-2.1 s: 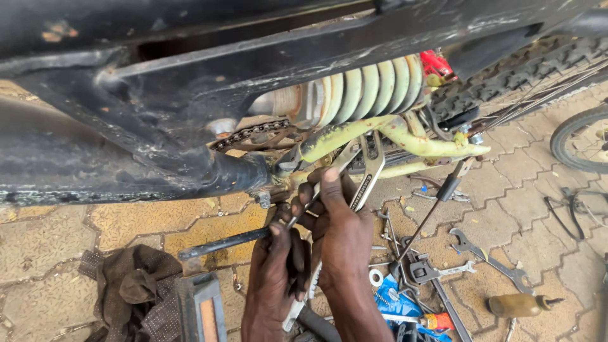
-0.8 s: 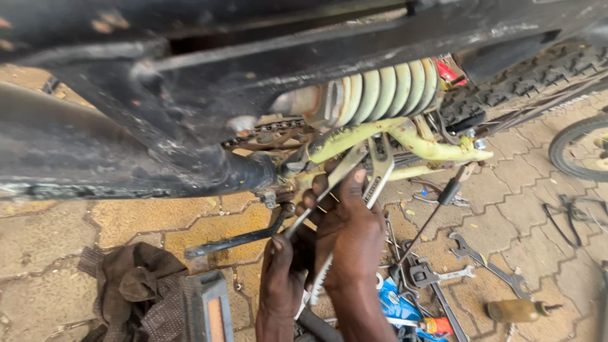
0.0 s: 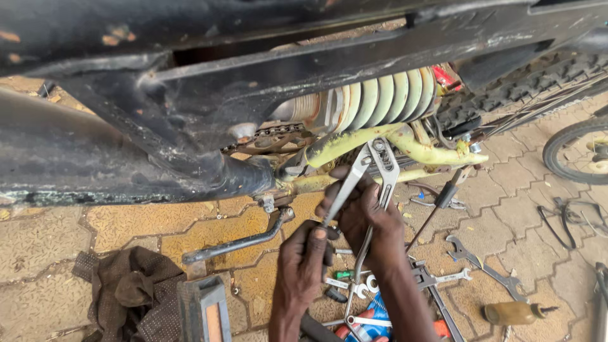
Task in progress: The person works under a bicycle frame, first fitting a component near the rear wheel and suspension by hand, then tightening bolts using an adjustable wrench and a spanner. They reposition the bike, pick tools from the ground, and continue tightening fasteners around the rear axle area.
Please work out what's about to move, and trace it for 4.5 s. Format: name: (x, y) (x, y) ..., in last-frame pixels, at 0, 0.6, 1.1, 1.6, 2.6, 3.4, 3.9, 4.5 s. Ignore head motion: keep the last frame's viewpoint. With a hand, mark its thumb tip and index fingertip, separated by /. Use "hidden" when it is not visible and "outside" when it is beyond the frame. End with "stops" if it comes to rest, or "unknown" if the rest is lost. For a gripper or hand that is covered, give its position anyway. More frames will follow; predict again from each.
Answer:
silver tongue-and-groove pliers: (361, 199) (345, 203) (355, 209) (359, 197) (356, 200) (372, 194) (378, 217) (436, 294)
left hand: (320, 228)/(332, 240) (300, 249)/(307, 239) (280, 219)/(295, 237) (279, 220)/(294, 204) (272, 229)/(295, 233) (262, 240)/(306, 233) (292, 244)/(308, 241) (460, 160)/(438, 147)
right hand: (378, 182)/(337, 175) (363, 174)/(333, 170) (354, 184)/(316, 174) (355, 184)/(308, 179) (362, 189)/(315, 188) (355, 182)/(325, 190) (352, 232)/(341, 236) (405, 319)/(400, 310)

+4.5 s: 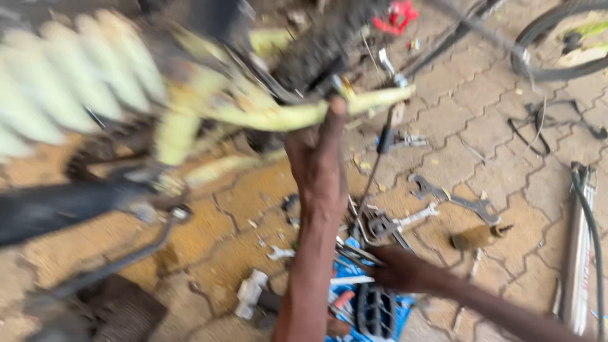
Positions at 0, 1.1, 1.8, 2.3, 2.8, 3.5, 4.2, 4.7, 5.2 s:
silver tongue-and-groove pliers: (354, 255) hidden (330, 267) stops
green-handled screwdriver: hidden hidden hidden (386, 249) (393, 145) (372, 167) (344, 151) (353, 156) (369, 188)
left hand: (337, 110)/(330, 96) (328, 103)/(323, 100) (336, 112)/(324, 143) (287, 106)/(309, 92) (292, 96)/(313, 76) (291, 96)/(318, 71) (290, 102)/(183, 93) (293, 111)/(185, 104) (301, 101)/(157, 98)
right hand: (365, 271)/(363, 263) (321, 240)/(317, 218) (325, 192)/(326, 177) (397, 218)/(376, 216) (395, 145)/(379, 127) (371, 144)/(358, 157) (312, 166)/(349, 184) (322, 170)/(355, 189) (340, 197)/(359, 222)

